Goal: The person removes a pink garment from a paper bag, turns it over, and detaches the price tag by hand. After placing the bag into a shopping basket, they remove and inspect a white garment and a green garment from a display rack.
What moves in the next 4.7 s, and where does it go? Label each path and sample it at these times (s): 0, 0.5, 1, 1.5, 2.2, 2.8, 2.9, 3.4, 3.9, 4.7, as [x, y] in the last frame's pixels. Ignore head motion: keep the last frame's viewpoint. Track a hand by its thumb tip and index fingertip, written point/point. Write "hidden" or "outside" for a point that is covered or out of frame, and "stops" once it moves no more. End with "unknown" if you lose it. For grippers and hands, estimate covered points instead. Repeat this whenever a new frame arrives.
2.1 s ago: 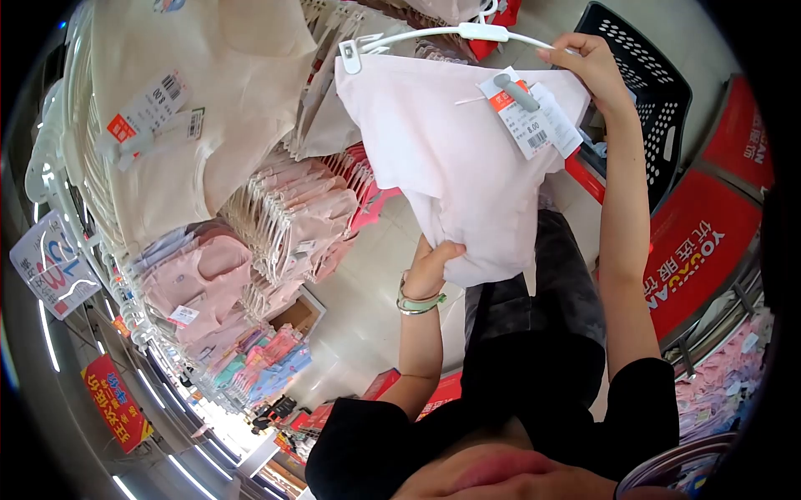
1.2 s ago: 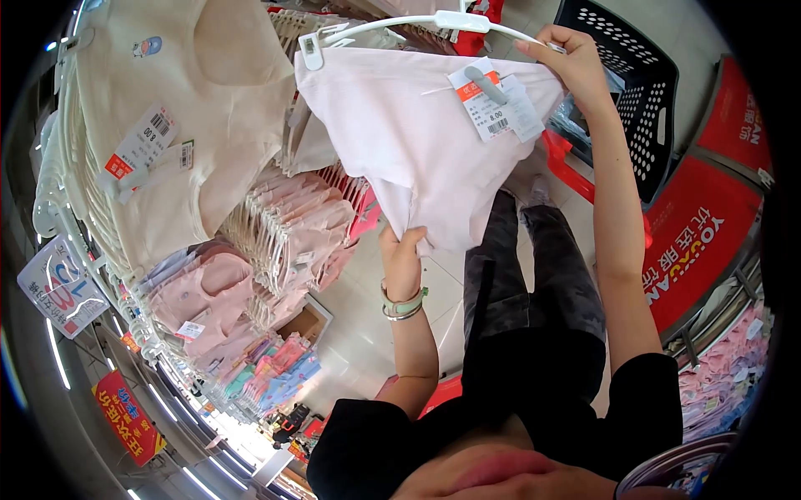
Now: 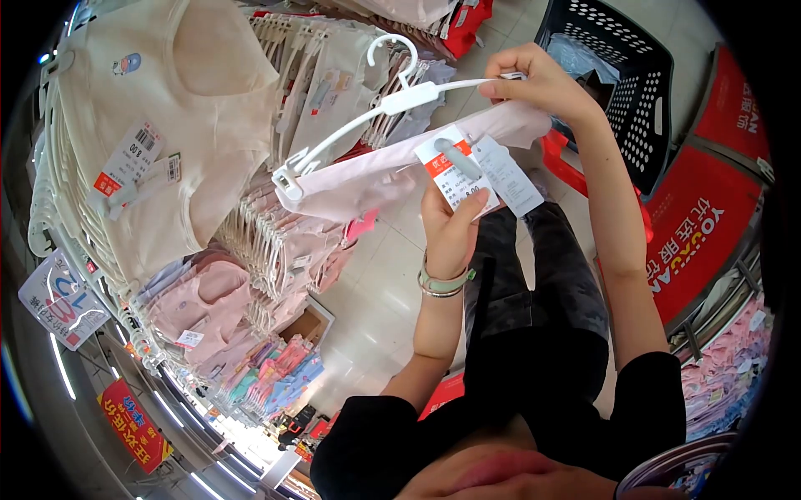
pale pink underwear on a white hanger: [400, 165] [401, 142] [399, 148] [398, 141] [398, 155] [398, 164] [397, 164] [396, 156] [392, 153] [389, 141]
left hand: [480, 195]/[464, 158] [460, 174]/[472, 155] [452, 174]/[479, 163] [450, 178]/[485, 143] [422, 212]/[451, 142] [472, 199]/[475, 168] [477, 201]/[477, 163] [467, 199]/[464, 159] [465, 203]/[463, 161] [469, 188]/[456, 172]
right hand: [482, 93]/[495, 97] [483, 93]/[499, 98] [482, 95]/[503, 96] [483, 92]/[502, 94] [490, 134]/[502, 114] stops

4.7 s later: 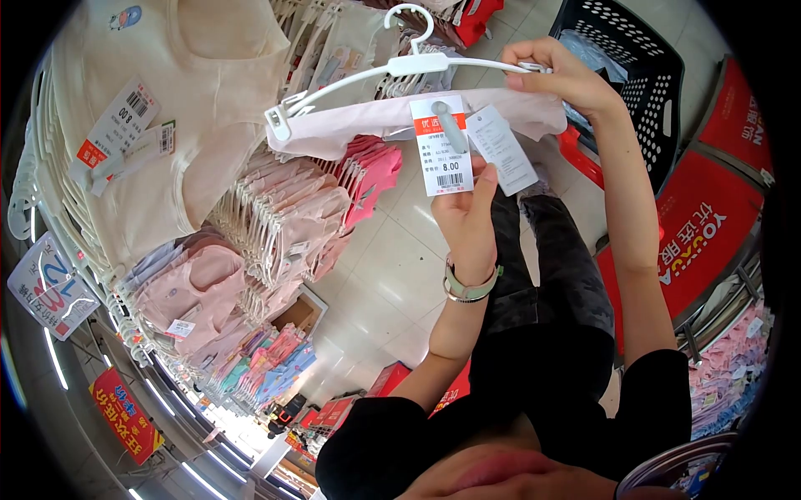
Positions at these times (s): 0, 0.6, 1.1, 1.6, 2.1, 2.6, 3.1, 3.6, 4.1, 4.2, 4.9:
pale pink underwear on a white hanger: [407, 119] [405, 111] [416, 101] [461, 146] [449, 142] [436, 141] [411, 164] [342, 153] [330, 117] [328, 116] [365, 67]
black shopping basket cart with red handle: [618, 90] [618, 90] [618, 90] [618, 90] [618, 90] [618, 90] [618, 90] [618, 90] [618, 90] [618, 90] [622, 64]
left hand: [490, 173]/[476, 155] [473, 179]/[445, 169] [436, 175]/[379, 161] [444, 163]/[433, 152] [403, 307]/[386, 298] [359, 266]/[336, 255] [394, 206]/[378, 185] [347, 105]/[353, 99] [329, 70]/[336, 67] [327, 69]/[334, 66] [541, 95]/[529, 86]
right hand: [512, 91]/[517, 87] [523, 69]/[524, 77] [514, 74]/[510, 74] [523, 183]/[477, 163] [481, 84]/[470, 40] [504, 65]/[482, 61] [509, 84]/[510, 64] [509, 96]/[512, 78] [509, 97]/[510, 79] [509, 97]/[509, 79] [525, 83]/[524, 70]

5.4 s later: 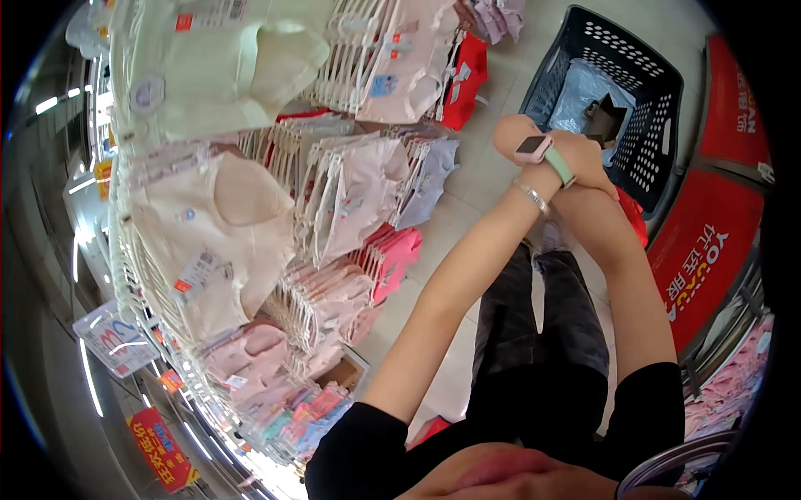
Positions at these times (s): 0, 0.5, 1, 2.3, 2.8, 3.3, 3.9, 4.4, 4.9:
black shopping basket cart with red handle: [607, 112] [628, 60] [594, 12] outside outside outside outside outside hidden
left hand: [612, 195]/[581, 168] [656, 139]/[631, 120] [634, 113]/[617, 110] [664, 56]/[653, 59] outside outside outside outside outside
right hand: [509, 155]/[512, 145] [540, 112]/[545, 104] [613, 119]/[622, 113] [662, 24]/[674, 29] [660, 8]/[665, 7] outside [667, 17]/[679, 24] unknown

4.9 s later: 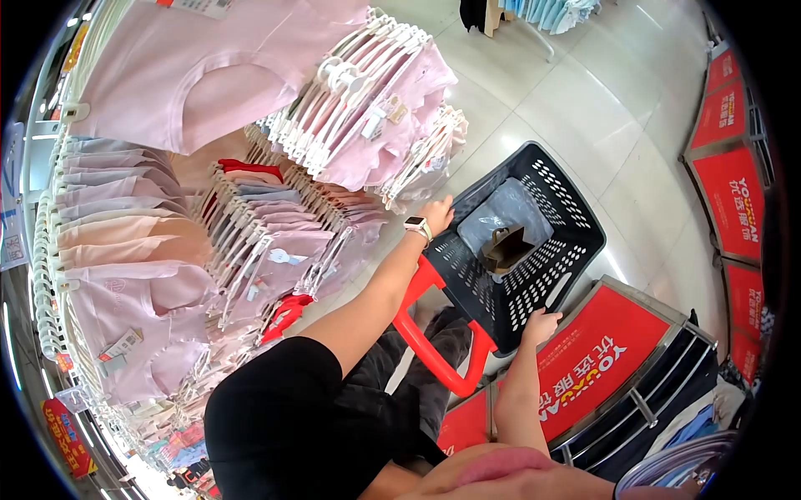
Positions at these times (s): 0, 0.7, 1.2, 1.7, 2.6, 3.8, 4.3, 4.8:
pale peach underwear on a white hanger: [432, 162] [432, 162] [432, 162] [433, 167] [457, 249] [480, 255] [495, 187] [502, 173]
black shopping basket cart with red handle: [513, 246] [545, 222] [549, 248] [550, 242] [689, 239] stops
left hand: [454, 210]/[447, 204] [477, 214]/[467, 212] [408, 191]/[394, 184] [406, 194]/[399, 191] [394, 226]/[392, 232] [356, 255]/[444, 228] [427, 238]/[430, 211] [416, 235]/[424, 214]
right hand: [545, 309]/[554, 317] [582, 287]/[593, 291] [583, 308]/[592, 315] [588, 301]/[599, 306] [549, 234]/[576, 207] [624, 174]/[608, 185] [644, 140]/[629, 144] [663, 137]/[649, 134]

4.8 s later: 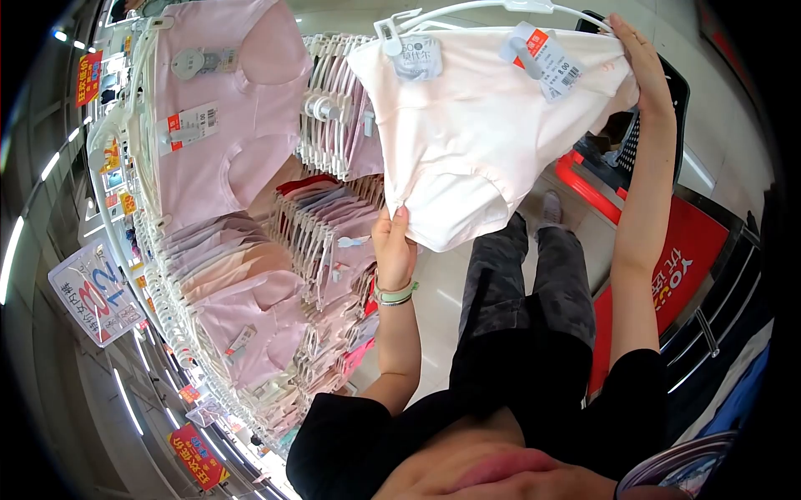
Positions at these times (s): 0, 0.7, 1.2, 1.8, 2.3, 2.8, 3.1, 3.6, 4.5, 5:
pale peach underwear on a white hanger: [476, 125] [502, 119] [507, 93] [520, 82] [472, 114] [424, 176] [391, 189] [394, 183] [418, 179] [495, 169]
left hand: [399, 208]/[407, 188] [456, 162]/[487, 143] [445, 157]/[490, 132] [452, 164]/[469, 157] [405, 180]/[397, 145] [367, 230]/[372, 206] [286, 286]/[288, 260] [296, 262]/[297, 231] [377, 261]/[373, 224] [504, 231]/[519, 158]
right hand: [615, 23]/[602, 26] [582, 18]/[571, 24] [610, 13]/[597, 16] [630, 11]/[616, 10] [473, 217]/[469, 205] [484, 192]/[478, 152] [478, 154]/[461, 133] [484, 115]/[480, 114] [520, 107]/[522, 101] [504, 129]/[486, 116]

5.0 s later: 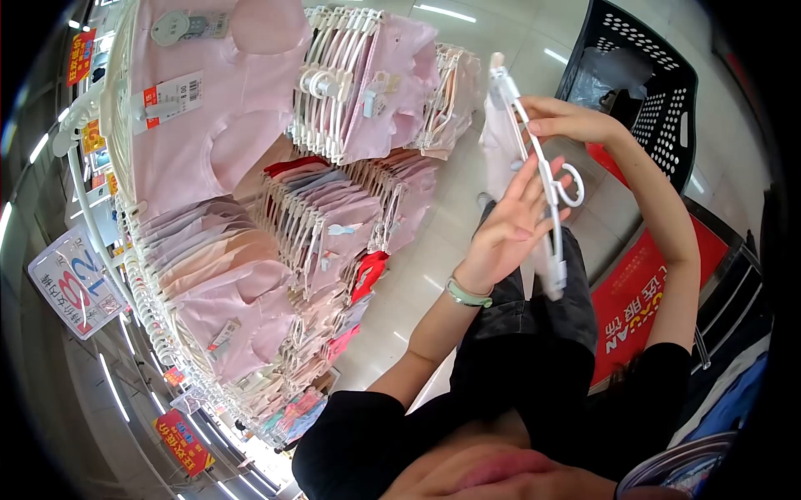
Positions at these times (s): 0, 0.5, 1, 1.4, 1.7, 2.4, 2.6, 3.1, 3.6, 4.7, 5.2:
pale peach underwear on a white hanger: [511, 162] [515, 162] [460, 162] [501, 161] [517, 173] [460, 135] [443, 116] [431, 127] [439, 128] [432, 126] [428, 128]
black shopping basket cart with red handle: [628, 94] [628, 94] [628, 94] [628, 94] [628, 94] [615, 95] [594, 100] [564, 120] [566, 128] [562, 132] [558, 135]
left hand: [525, 235]/[542, 154] [433, 166]/[473, 108] [356, 192]/[375, 134] [416, 217]/[429, 191] [468, 220]/[466, 212] [438, 164]/[437, 162] [429, 154]/[429, 151] [427, 153]/[426, 145] [436, 156]/[431, 145] [438, 111]/[425, 94] [439, 117]/[422, 96]
right hand: [526, 121]/[503, 105] [540, 130]/[515, 154] [551, 180]/[528, 164] [541, 132]/[544, 133] [539, 137]/[539, 134] [563, 157]/[565, 132] [560, 159]/[559, 135] [554, 145]/[555, 129] [547, 138]/[553, 131] [545, 161]/[546, 143] [542, 167]/[542, 148]

